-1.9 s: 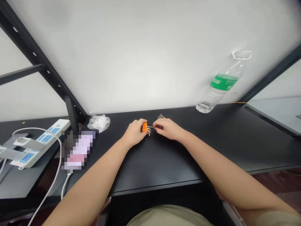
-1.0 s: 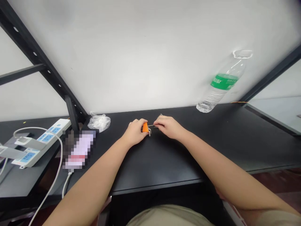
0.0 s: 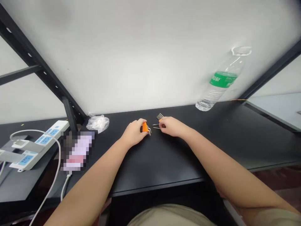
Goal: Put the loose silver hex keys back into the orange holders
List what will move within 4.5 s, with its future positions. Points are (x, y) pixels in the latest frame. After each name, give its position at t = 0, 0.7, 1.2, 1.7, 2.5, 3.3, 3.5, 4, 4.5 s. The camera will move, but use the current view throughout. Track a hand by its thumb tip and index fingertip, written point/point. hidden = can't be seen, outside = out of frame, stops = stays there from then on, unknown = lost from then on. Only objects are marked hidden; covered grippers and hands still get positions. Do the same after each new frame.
left hand: (148, 132)/(147, 123) (147, 133)/(148, 123) (150, 134)/(151, 125) (148, 133)/(149, 123) (150, 135)/(151, 129) (148, 132)/(149, 122) (148, 133)/(149, 123) stops
right hand: (164, 129)/(163, 130) (158, 128)/(156, 129) (156, 126)/(153, 130) (157, 126)/(153, 129) (153, 128)/(149, 130) (161, 126)/(160, 127) (161, 126)/(161, 128) (159, 127)/(157, 128) (158, 126)/(154, 128)

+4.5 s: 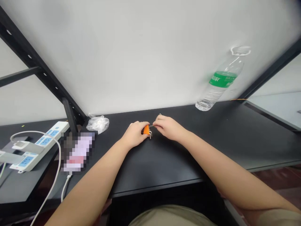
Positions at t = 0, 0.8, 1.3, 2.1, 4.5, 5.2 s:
orange hex key holder: (164, 119) (164, 119) (164, 119) (164, 119) (164, 119) (157, 122)
right hand: (157, 126)/(154, 129) (159, 125)/(156, 124) (163, 131)/(163, 132) (158, 128)/(156, 130) (157, 144)/(160, 137) (157, 124)/(162, 126)

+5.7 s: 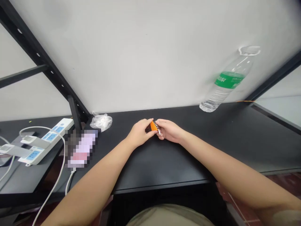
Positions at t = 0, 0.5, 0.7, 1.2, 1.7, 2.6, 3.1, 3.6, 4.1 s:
orange hex key holder: (153, 126) (155, 128) (155, 129) (154, 129) (153, 130) (151, 134) stops
bunch of silver hex keys: (157, 127) (154, 130) (153, 130) (157, 128) (156, 129) (155, 132) (156, 130) (158, 131) (160, 132)
left hand: (156, 132)/(155, 120) (159, 134)/(155, 129) (158, 134)/(154, 130) (156, 133)/(151, 132) (155, 134)/(151, 132) (155, 139)/(148, 137) (155, 139)/(150, 132) stops
right hand: (156, 121)/(157, 126) (154, 120)/(155, 128) (154, 120)/(157, 128) (154, 120)/(159, 128) (153, 124)/(158, 130) (156, 126)/(158, 130) (155, 123)/(157, 127) (160, 125)/(160, 130) (166, 127)/(163, 130)

